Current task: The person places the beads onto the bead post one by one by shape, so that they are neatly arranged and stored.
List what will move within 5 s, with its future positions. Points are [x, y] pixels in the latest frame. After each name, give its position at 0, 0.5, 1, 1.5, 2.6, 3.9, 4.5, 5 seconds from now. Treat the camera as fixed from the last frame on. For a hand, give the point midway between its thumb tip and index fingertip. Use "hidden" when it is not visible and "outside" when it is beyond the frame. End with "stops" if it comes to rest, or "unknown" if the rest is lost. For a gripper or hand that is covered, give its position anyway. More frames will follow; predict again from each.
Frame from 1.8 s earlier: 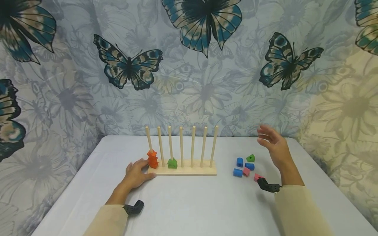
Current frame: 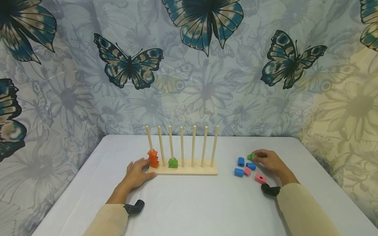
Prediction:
green triangular bead: [252, 157] [259, 155] [264, 151] [263, 142] [244, 121] [183, 117] [171, 123] [169, 128]
right hand: [259, 156] [266, 153] [267, 149] [268, 141] [251, 122] [187, 118] [175, 122] [173, 127]

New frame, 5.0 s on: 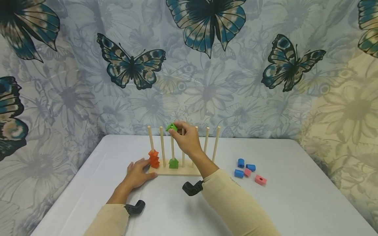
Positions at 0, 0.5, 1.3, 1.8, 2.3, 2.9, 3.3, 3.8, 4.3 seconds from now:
green triangular bead: [172, 128] [172, 131] [172, 142] [173, 148] [173, 154] [174, 158] stops
right hand: [175, 128] [176, 130] [176, 141] [177, 148] [177, 154] [181, 156] [188, 150] [211, 148] [239, 151]

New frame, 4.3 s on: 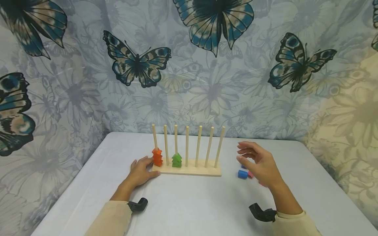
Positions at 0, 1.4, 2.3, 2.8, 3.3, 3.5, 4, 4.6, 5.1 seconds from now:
blue cylindrical bead: [243, 174] [243, 173] [243, 163] [245, 154] [243, 136] [239, 130] [224, 117] [208, 117] [202, 123]
right hand: [244, 152] [244, 171] [245, 163] [249, 153] [248, 135] [244, 130] [228, 116] [211, 116] [205, 122]

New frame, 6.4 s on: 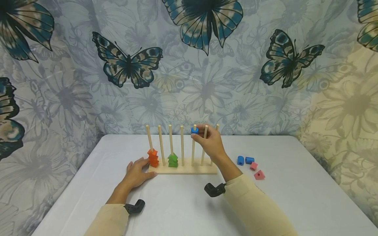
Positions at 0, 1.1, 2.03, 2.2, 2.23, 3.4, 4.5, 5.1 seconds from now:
blue cylindrical bead: [194, 132] [194, 150] [193, 160] [192, 162] stops
right hand: [199, 132] [197, 150] [199, 159] [200, 158] [200, 158] [249, 140] [252, 156] [253, 154]

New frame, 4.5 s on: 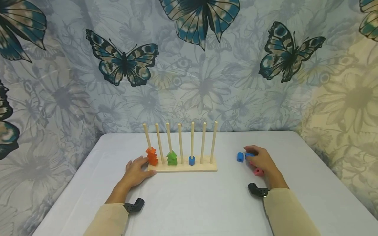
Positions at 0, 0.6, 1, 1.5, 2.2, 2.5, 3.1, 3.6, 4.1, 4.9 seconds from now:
blue cylindrical bead: [250, 156] [251, 152] [251, 147] [255, 140] [253, 129] [246, 122] [219, 113] [202, 114] [194, 118] [192, 125]
right hand: [252, 153] [253, 151] [256, 145] [260, 138] [257, 129] [251, 122] [222, 113] [206, 114] [197, 117] [196, 125]

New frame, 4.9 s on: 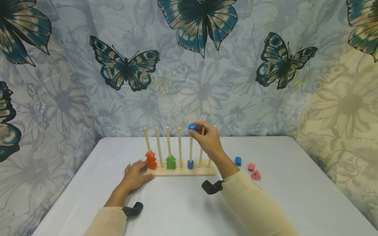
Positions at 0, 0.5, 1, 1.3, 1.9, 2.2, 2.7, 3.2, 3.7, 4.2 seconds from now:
blue cylindrical bead: [192, 128] [192, 133] [192, 141] [191, 147] [191, 154] [191, 157] stops
right hand: [195, 128] [196, 132] [195, 140] [196, 146] [196, 154] [197, 157] [207, 154] [234, 146] [242, 150] [239, 155]

